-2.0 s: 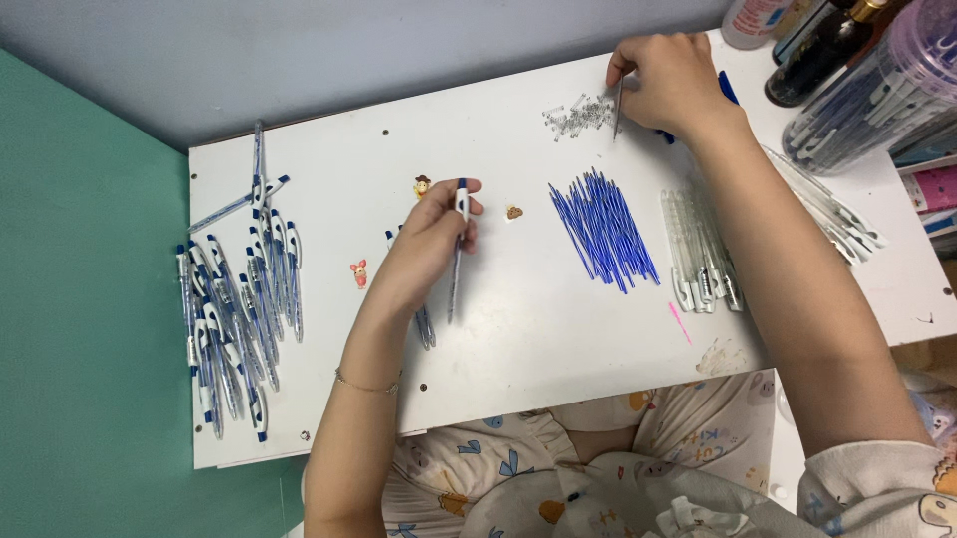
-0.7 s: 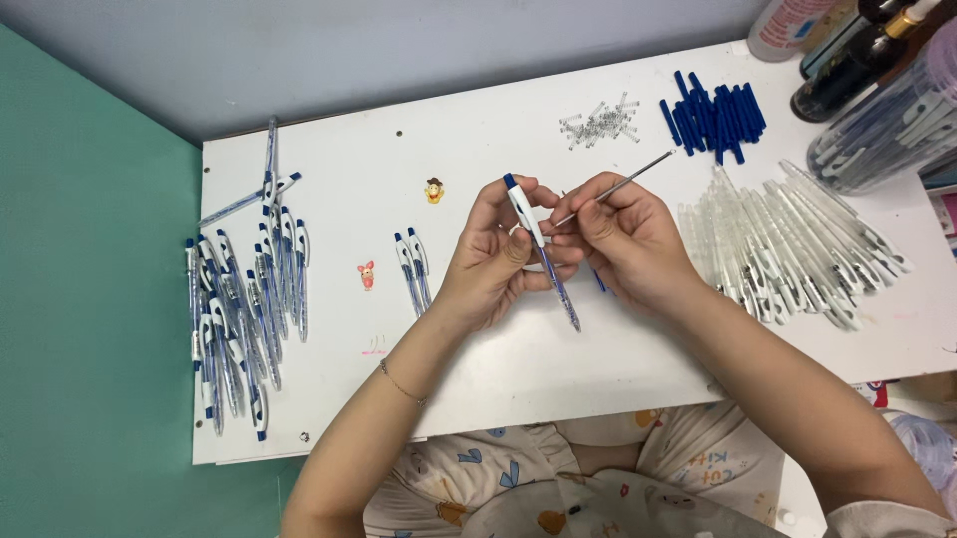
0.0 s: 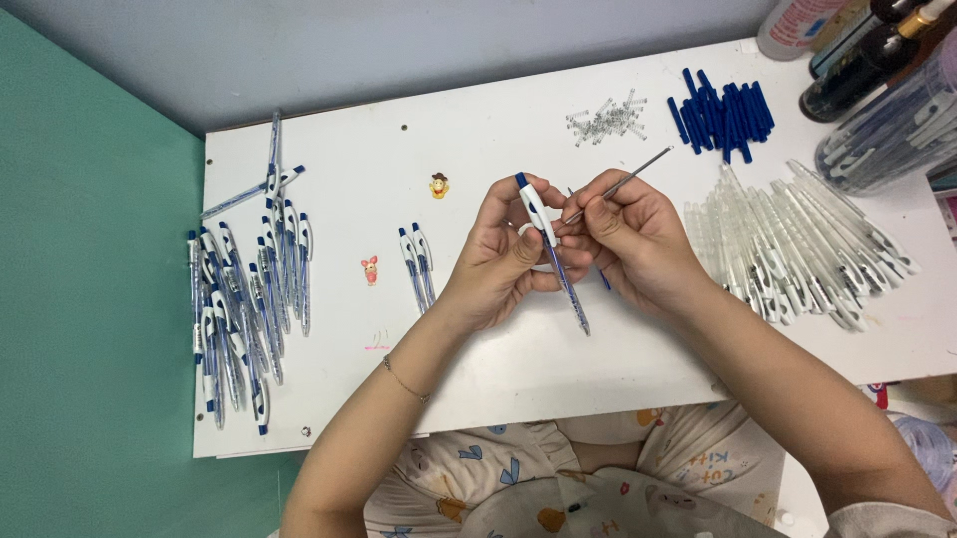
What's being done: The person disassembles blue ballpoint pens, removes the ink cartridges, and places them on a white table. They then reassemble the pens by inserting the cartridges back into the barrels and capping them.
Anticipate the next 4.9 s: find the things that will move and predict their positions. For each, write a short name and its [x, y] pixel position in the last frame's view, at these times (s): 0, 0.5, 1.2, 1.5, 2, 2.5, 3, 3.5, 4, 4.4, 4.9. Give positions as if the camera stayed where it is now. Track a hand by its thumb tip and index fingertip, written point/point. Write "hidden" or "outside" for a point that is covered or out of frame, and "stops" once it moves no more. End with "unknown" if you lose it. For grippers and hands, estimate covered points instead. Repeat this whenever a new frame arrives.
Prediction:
thin metal pick tool: [618, 185] [617, 190] [628, 197] [692, 148] [705, 144] [684, 124] [662, 137] [616, 151] [749, 27] [733, 59] [703, 17]
clear pen with white clip: [552, 251] [553, 254] [552, 254] [552, 256] [554, 264] [558, 248] [558, 240] [544, 227] [530, 213] [537, 218] [528, 216]
dark blue pen plunger: hidden hidden hidden hidden [609, 206] [613, 182] [618, 184] [601, 187] hidden hidden hidden
left hand: [538, 228]/[545, 186] [544, 233]/[550, 185] [543, 238]/[558, 194] [546, 231]/[568, 195] [560, 243]/[588, 225] [558, 235]/[585, 208] [559, 236]/[582, 207] [543, 230]/[565, 202] [527, 217]/[545, 189] [534, 227]/[548, 198] [533, 224]/[536, 196]
right hand: [591, 198]/[583, 205] [589, 204]/[583, 208] [592, 210]/[587, 214] [647, 162]/[630, 176] [619, 170]/[614, 182] [620, 152]/[622, 165] [626, 157]/[639, 184] [612, 158]/[627, 199] [713, 61]/[730, 103] [741, 87]/[790, 84] [693, 48]/[667, 74]

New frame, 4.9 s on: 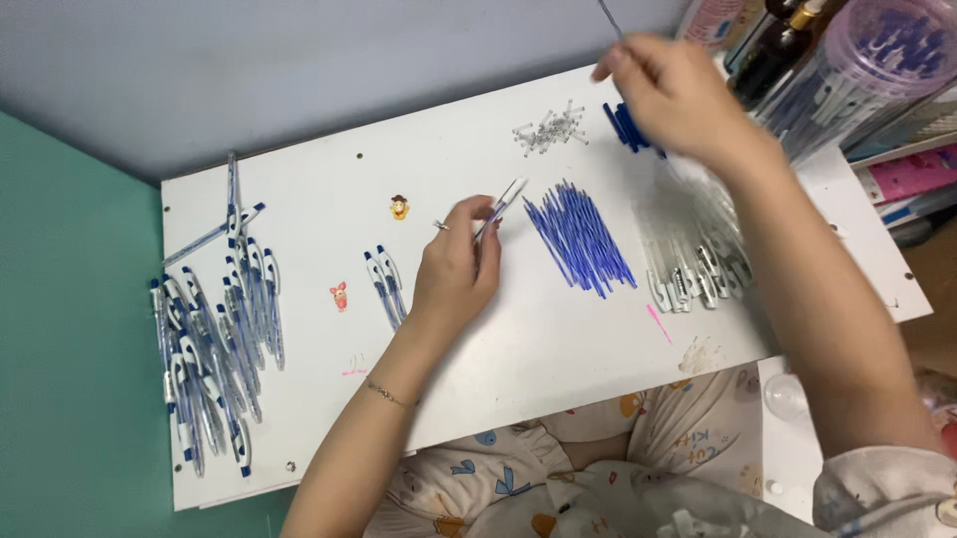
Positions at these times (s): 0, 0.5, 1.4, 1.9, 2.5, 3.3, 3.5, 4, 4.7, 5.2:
thin metal pick tool: [616, 28] [594, 94] [556, 203] [569, 218] [577, 269] [616, 198] [734, 159] outside outside [924, 165]
clear pen with white clip: [484, 226] [462, 217] [430, 221] [414, 213] [445, 215] [517, 132] [570, 130] [697, 235] hidden hidden
blue ink cartridge: hidden hidden [505, 209] [525, 220] [577, 241] hidden hidden hidden hidden hidden
left hand: [490, 232]/[489, 206] [478, 214]/[497, 209] [471, 216]/[465, 187] [429, 198]/[441, 196] [469, 193]/[463, 203] [524, 145]/[511, 120] [565, 143]/[570, 142] [707, 237]/[732, 233] [742, 280]/[751, 242] [485, 241]/[494, 242]
right hand: [611, 57]/[594, 82] [522, 223]/[513, 211] [553, 216]/[541, 215] [577, 234]/[585, 242] [583, 281]/[624, 285] [601, 201]/[600, 197] [721, 121]/[697, 119] outside/[909, 131] outside/[914, 125] [902, 108]/[832, 102]

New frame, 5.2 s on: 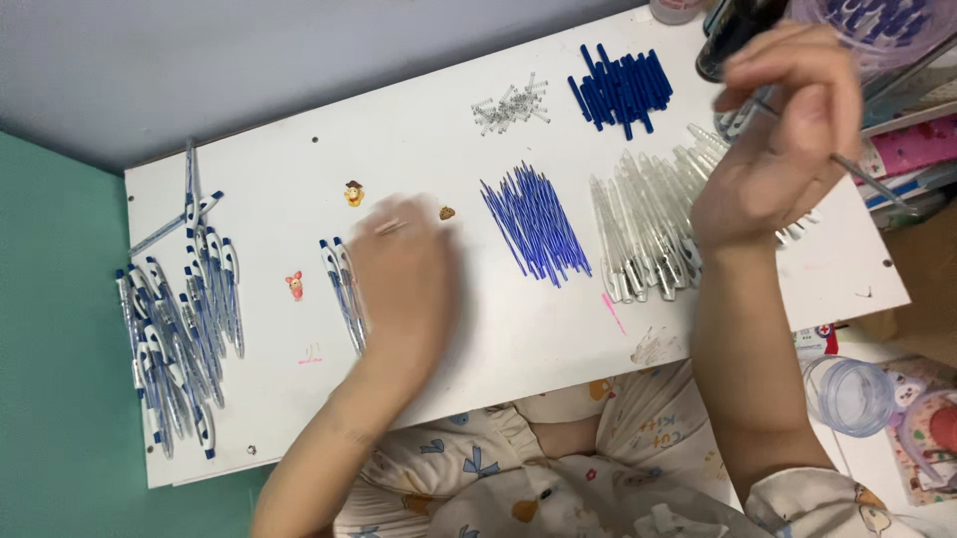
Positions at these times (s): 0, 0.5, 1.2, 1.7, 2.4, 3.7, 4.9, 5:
thin metal pick tool: [834, 155] [657, 144] [579, 162] [563, 180] [593, 164] [601, 185] [659, 52] [626, 80]
clear pen with white clip: [348, 284] [354, 215] [453, 224] [457, 225] [465, 220] [473, 222] [442, 235] [444, 238]
clear pen with white clip: [339, 291] [339, 210] [453, 228] [454, 226] [463, 231] [460, 233] [435, 245] [438, 247]
left hand: [427, 227]/[435, 229] [346, 273]/[346, 226] [459, 214]/[467, 180] [466, 215]/[471, 181] [478, 227]/[477, 189] [487, 232]/[503, 215] [464, 212]/[475, 196] [465, 226]/[476, 198]
right hand: [808, 90]/[745, 81] [632, 106]/[581, 102] [525, 182]/[526, 183] [500, 197]/[503, 194] [521, 171]/[526, 183] [529, 139]/[527, 136] [638, 53]/[622, 32] [635, 68]/[620, 47]

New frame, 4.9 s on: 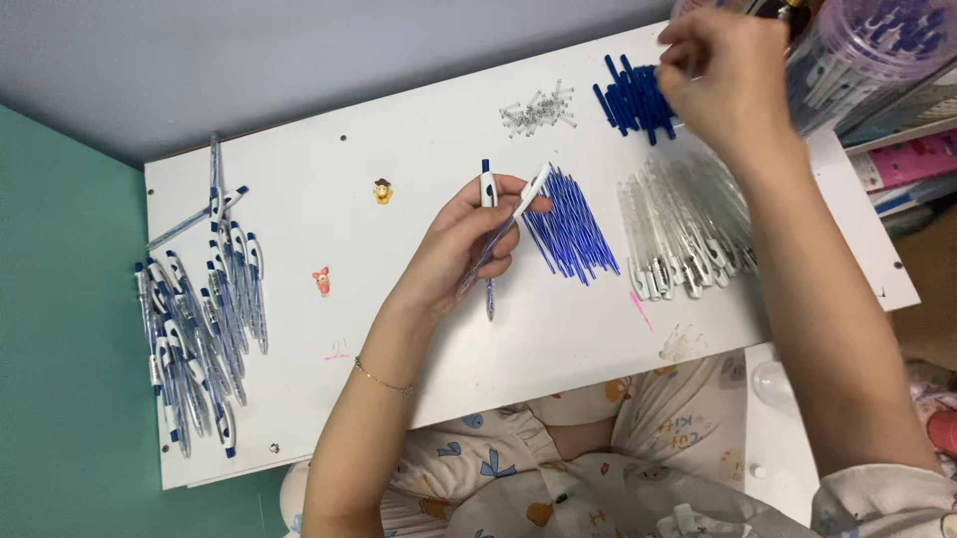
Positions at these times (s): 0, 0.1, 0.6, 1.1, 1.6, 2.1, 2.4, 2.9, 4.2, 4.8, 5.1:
thin metal pick tool: [692, 63] [657, 89] [649, 118] [652, 123] [624, 163] [586, 215] [597, 206] [605, 210] [557, 270] [604, 212] [599, 199]
clear pen with white clip: [507, 226] [508, 227] [517, 215] [523, 215] [489, 194] [446, 180] [354, 168] [416, 181] [494, 113] [482, 167] [543, 197]
clear pen with white clip: [489, 238] [492, 239] [489, 233] [490, 220] [437, 202] [409, 193] [336, 182] [399, 184] [484, 102] [472, 178] [524, 210]
blue ink cartridge: hidden hidden hidden hidden hidden [516, 210] [503, 191] [503, 188] [527, 215] hidden hidden
left hand: [511, 208]/[522, 194] [511, 222]/[522, 195] [522, 220]/[526, 198] [525, 212]/[529, 201] [466, 191]/[500, 191] [482, 180]/[478, 199] [396, 162]/[403, 153] [472, 176]/[453, 166] [488, 127]/[480, 125] [489, 148]/[493, 146] [541, 213]/[538, 201]
right hand: [672, 64]/[658, 44] [666, 78]/[652, 58] [651, 108]/[660, 104] [652, 113]/[654, 110] [569, 166]/[604, 166] [525, 219]/[558, 209] [543, 216]/[573, 206] [547, 217]/[577, 209] [527, 261]/[521, 244] [568, 170]/[550, 163] [552, 181]/[553, 172]

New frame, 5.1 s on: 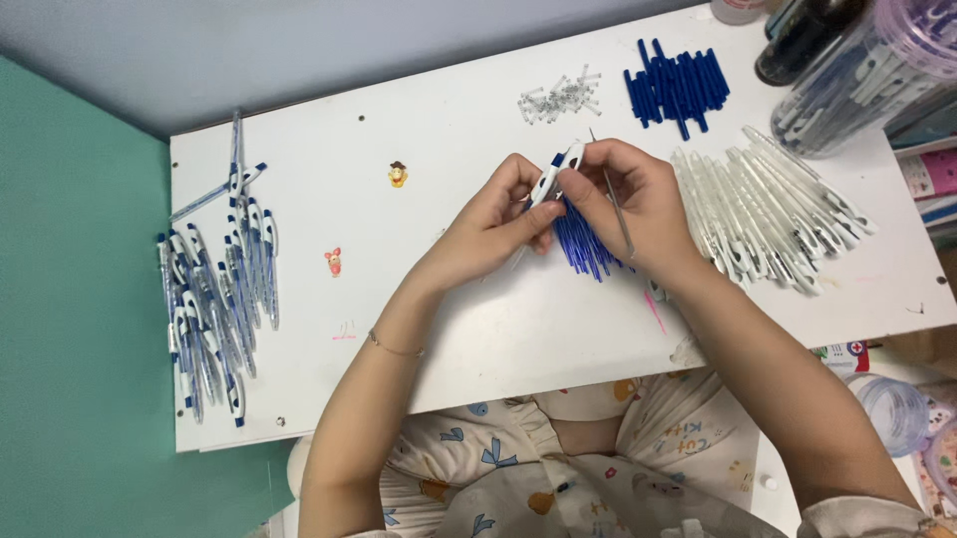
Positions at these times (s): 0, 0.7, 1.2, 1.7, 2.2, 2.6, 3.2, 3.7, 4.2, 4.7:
thin metal pick tool: [612, 194] [841, 230] [786, 270] [649, 118] [602, 162] [610, 174] [636, 192] [644, 164] [709, 177] [672, 69]
clear pen with white clip: [553, 190] [787, 172] [787, 235] hidden hidden hidden hidden hidden hidden hidden
clear pen with white clip: [534, 202] [515, 211] [520, 206] [503, 182] [508, 183] [517, 185] [520, 192] [519, 196] [509, 178] [515, 185]
dark blue pen plunger: hidden hidden hidden hidden hidden hidden [545, 126] [582, 133] [619, 111] [680, 76]
left hand: [550, 206]/[549, 194] [515, 174]/[529, 188] [507, 169]/[526, 189] [505, 180]/[519, 138] [513, 194]/[511, 124] [525, 195]/[526, 139] [525, 206]/[531, 149] [525, 200]/[549, 160] [502, 194]/[527, 157] [517, 193]/[521, 166]
right hand: [564, 174]/[566, 164] [798, 186]/[806, 180] [759, 237]/[767, 227] [565, 118]/[549, 105] [533, 168]/[542, 171] [531, 169]/[539, 174] [582, 125]/[552, 108] [590, 116]/[581, 122] [663, 64]/[658, 92] [657, 64]/[687, 67]

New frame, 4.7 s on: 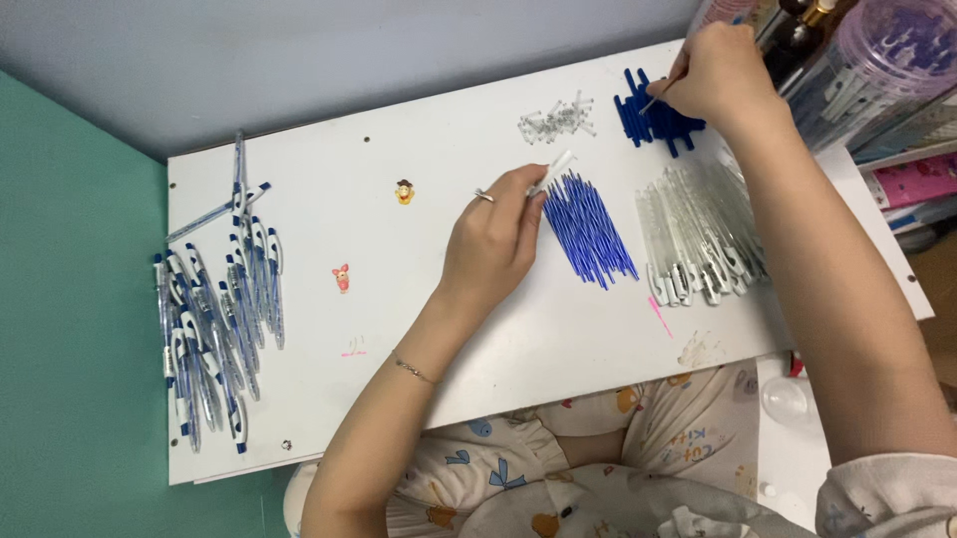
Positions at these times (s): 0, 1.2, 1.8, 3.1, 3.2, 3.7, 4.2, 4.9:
thin metal pick tool: [661, 93] [586, 211] [616, 290] [657, 325] [664, 331] [750, 301] [747, 291] [572, 252]
clear pen with white clip: [535, 190] [367, 131] [417, 159] [593, 227] [618, 246] [732, 245] hidden hidden
blue ink cartridge: hidden [510, 158] [580, 229] hidden hidden hidden hidden hidden
left hand: [537, 197]/[542, 172] [389, 145]/[378, 102] [448, 139]/[451, 133] [619, 234]/[633, 227] [644, 261]/[659, 269] [309, 269]/[273, 261] [248, 299]/[242, 281] [278, 294]/[249, 292]
right hand: [647, 88]/[675, 91] [550, 186]/[553, 189] [586, 260]/[598, 271] [628, 277]/[664, 235] [643, 293]/[650, 281] [739, 249]/[744, 251] [740, 266]/[738, 260] [525, 211]/[527, 218]

